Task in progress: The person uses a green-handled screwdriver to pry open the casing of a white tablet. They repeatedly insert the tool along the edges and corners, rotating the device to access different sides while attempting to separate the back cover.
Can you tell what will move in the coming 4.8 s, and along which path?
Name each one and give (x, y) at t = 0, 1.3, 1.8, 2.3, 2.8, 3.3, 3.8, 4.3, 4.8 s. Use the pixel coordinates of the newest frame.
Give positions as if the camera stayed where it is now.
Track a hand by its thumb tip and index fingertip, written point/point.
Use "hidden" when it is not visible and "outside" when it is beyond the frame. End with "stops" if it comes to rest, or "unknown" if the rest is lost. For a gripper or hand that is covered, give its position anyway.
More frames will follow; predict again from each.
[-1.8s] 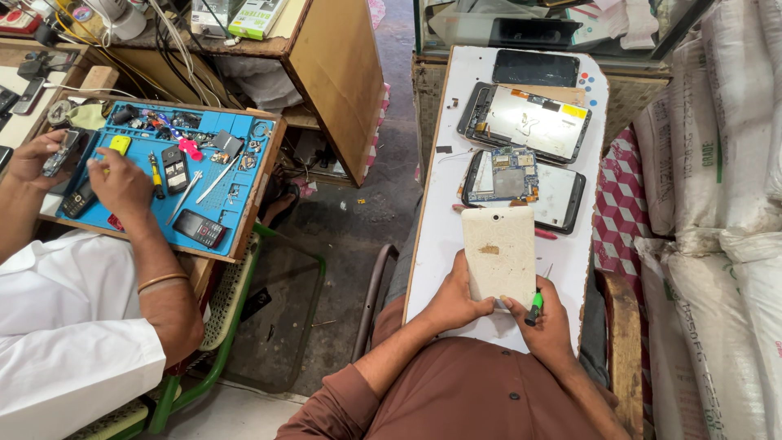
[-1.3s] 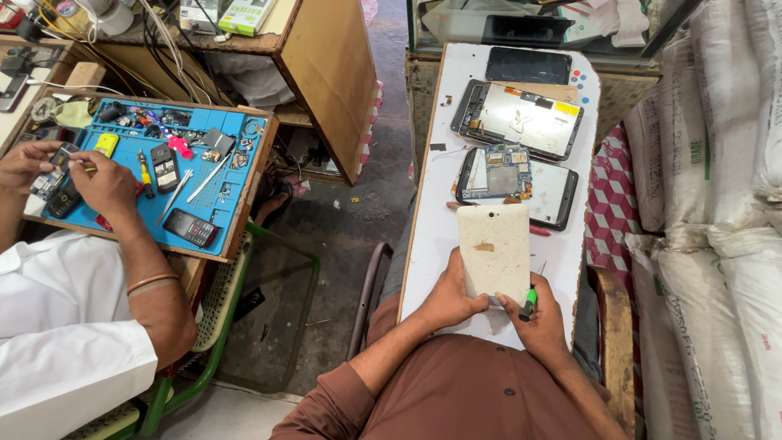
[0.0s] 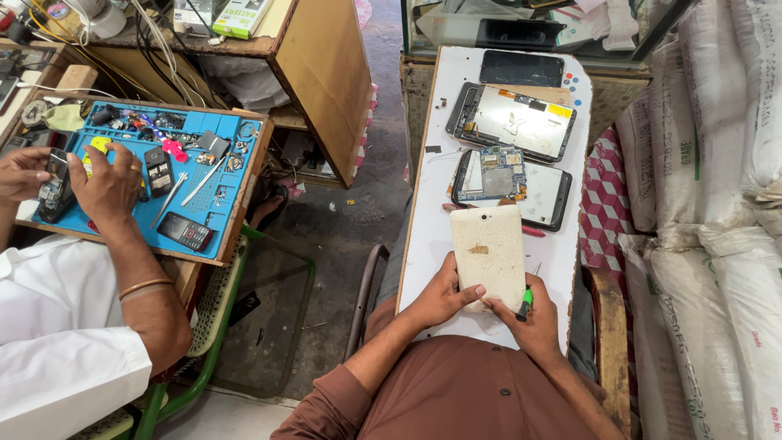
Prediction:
white tablet: (489, 257) (501, 280) (499, 286) (498, 293) (496, 302) (496, 303) (495, 301) (502, 307) (499, 296)
green-handled screwdriver: (528, 297) (569, 322) (557, 329) (553, 334) (544, 338) (546, 337) (548, 336) (556, 329) (536, 329)
left hand: (482, 288)/(472, 254) (507, 324)/(472, 233) (505, 325)/(479, 240) (511, 331)/(485, 245) (513, 332)/(490, 248) (508, 333)/(490, 251) (510, 337)/(492, 250) (512, 348)/(500, 257) (508, 331)/(491, 244)
right hand: (489, 301)/(509, 277) (547, 309)/(536, 281) (524, 325)/(519, 294) (523, 336)/(513, 307) (523, 340)/(506, 313) (519, 339)/(508, 310) (520, 340)/(509, 309) (522, 334)/(519, 296) (495, 324)/(512, 285)

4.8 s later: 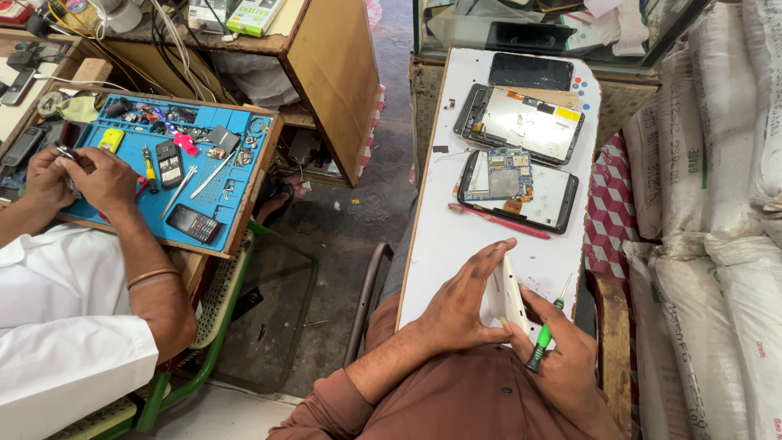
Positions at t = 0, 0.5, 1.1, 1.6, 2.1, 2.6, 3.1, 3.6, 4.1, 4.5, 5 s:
white tablet: (510, 297) (537, 284) (510, 290) (501, 302) (510, 299) (509, 301) (507, 304) (507, 304) (502, 301) (509, 295) (523, 286)
green-handled screwdriver: (546, 331) (604, 321) (582, 312) (557, 320) (560, 333) (557, 340) (550, 340) (551, 340) (552, 332) (555, 332) (570, 324)
left hand: (518, 333)/(503, 244) (509, 307)/(491, 244) (502, 356)/(475, 240) (511, 354)/(497, 243) (517, 344)/(502, 245) (515, 349)/(502, 248) (516, 344)/(515, 258) (515, 345)/(518, 263) (512, 345)/(514, 259) (512, 336)/(521, 252) (528, 339)/(530, 238)
right hand: (505, 324)/(523, 287) (579, 297)/(585, 275) (568, 292)/(556, 276) (522, 323)/(527, 281) (528, 343)/(531, 297) (527, 349)/(525, 298) (524, 348)/(521, 297) (524, 348)/(520, 301) (520, 347)/(516, 297) (526, 345)/(525, 295) (534, 330)/(539, 286)

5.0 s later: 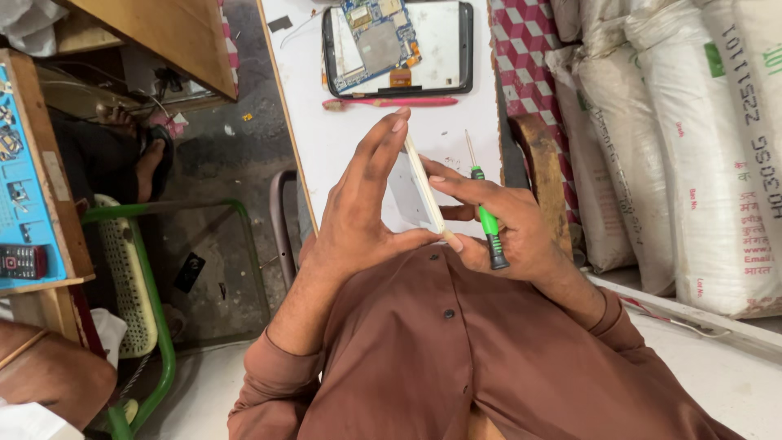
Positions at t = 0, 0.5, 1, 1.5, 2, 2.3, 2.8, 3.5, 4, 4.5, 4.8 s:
white tablet: (418, 186) (409, 171) (385, 183) (369, 180) (371, 156) (384, 149) (369, 147) (365, 141) stops
green-handled screwdriver: (485, 211) (471, 208) (467, 212) (449, 216) (453, 207) (465, 185) (458, 194) (450, 208) (442, 210) (444, 210) (448, 205)
left hand: (446, 239)/(401, 120) (430, 213)/(383, 112) (417, 250)/(342, 127) (382, 208)/(323, 110) (391, 175)/(308, 114) (379, 168)/(370, 144) (354, 158)/(351, 140) (415, 199)/(327, 128) (408, 185)/(328, 122) stops
right hand: (447, 233)/(437, 178) (444, 223)/(422, 171) (423, 248)/(416, 183) (415, 250)/(404, 192) (423, 209)/(415, 178) (439, 184)/(425, 162) (442, 210)/(416, 155) (430, 230)/(413, 170) (419, 232)/(406, 168) (426, 228)/(408, 175) (426, 222)/(412, 174)

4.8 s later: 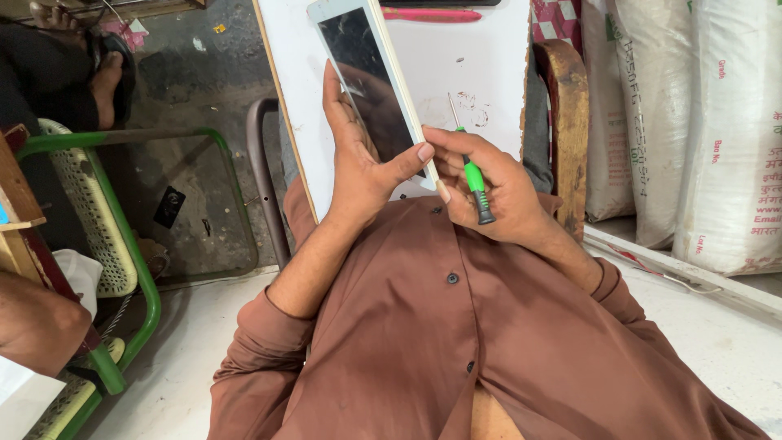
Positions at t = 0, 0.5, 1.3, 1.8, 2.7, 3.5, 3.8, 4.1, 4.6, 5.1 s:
white tablet: (373, 88) (373, 91) (366, 90) (366, 91) (388, 115) (377, 115) (379, 137) (381, 143) (343, 134) (358, 131)
green-handled screwdriver: (472, 172) (470, 172) (470, 174) (463, 179) (468, 179) (452, 186) (475, 181) (478, 191) (491, 177) (483, 163)
left hand: (429, 151)/(332, 65) (426, 148)/(331, 66) (431, 157)/(319, 71) (427, 157)/(323, 77) (439, 171)/(332, 78) (414, 173)/(343, 71) (417, 176)/(340, 67) (419, 181)/(327, 70) (330, 161)/(325, 54) (324, 186)/(363, 64)
right hand: (444, 190)/(432, 133) (445, 199)/(431, 137) (445, 187)/(433, 132) (444, 189)/(434, 135) (451, 192)/(442, 141) (416, 230)/(412, 141) (455, 180)/(435, 135) (444, 197)/(435, 160) (447, 190)/(443, 147) (446, 165)/(431, 157)

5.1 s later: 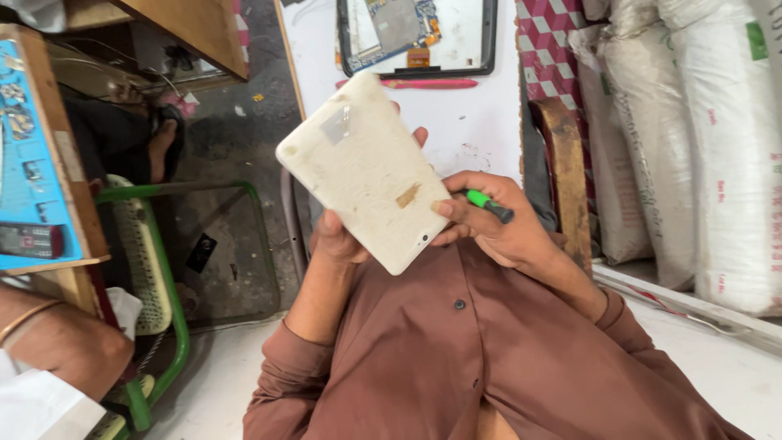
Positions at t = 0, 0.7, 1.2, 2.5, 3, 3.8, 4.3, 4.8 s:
white tablet: (367, 174) (377, 175) (377, 177) (408, 137) (417, 143) (414, 142) (420, 170) (422, 172)
green-handled screwdriver: (479, 199) (507, 196) (509, 173) (520, 198) (504, 202) (515, 189) (501, 218) (489, 220)
left hand: (334, 219)/(370, 120) (405, 211)/(357, 114) (398, 219)/(358, 114) (406, 173)/(417, 181) (409, 170)/(422, 187) (427, 197)/(380, 119) (443, 214)/(391, 110) (443, 212)/(407, 116)
right hand: (445, 202)/(433, 196) (462, 196)/(467, 165) (486, 185)/(474, 125) (487, 201)/(485, 161) (468, 210)/(471, 157) (489, 181)/(483, 147) (461, 227)/(457, 170) (460, 228)/(447, 176)

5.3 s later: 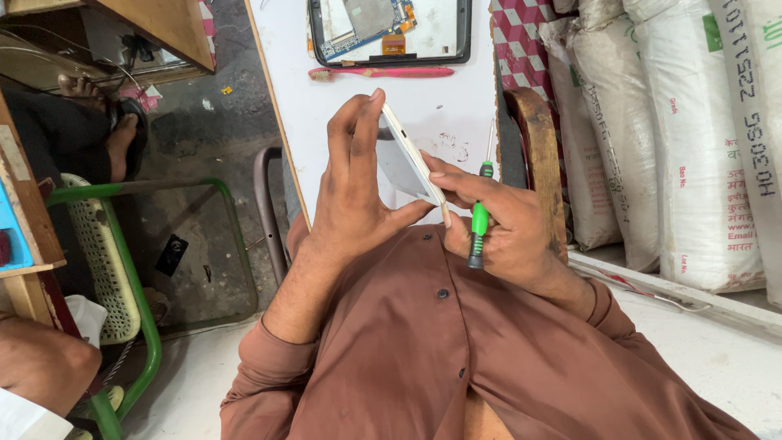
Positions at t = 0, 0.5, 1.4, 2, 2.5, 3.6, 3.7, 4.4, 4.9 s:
white tablet: (406, 161) (406, 158) (374, 139) (355, 140) (361, 142) (377, 140) stops
green-handled screwdriver: (481, 209) (486, 210) (486, 192) (466, 210) (465, 210) (452, 197) stops
left hand: (432, 201)/(375, 96) (433, 198)/(370, 96) (410, 157)/(302, 63) (337, 99)/(290, 56) (342, 104)/(297, 71) (412, 174)/(311, 110) (416, 186)/(319, 118) (426, 186)/(325, 119) (431, 195)/(320, 115)
right hand: (448, 213)/(437, 173) (453, 208)/(444, 171) (444, 204)/(441, 150) (439, 216)/(419, 178) (439, 217)/(418, 178) (434, 217)/(418, 165) stops

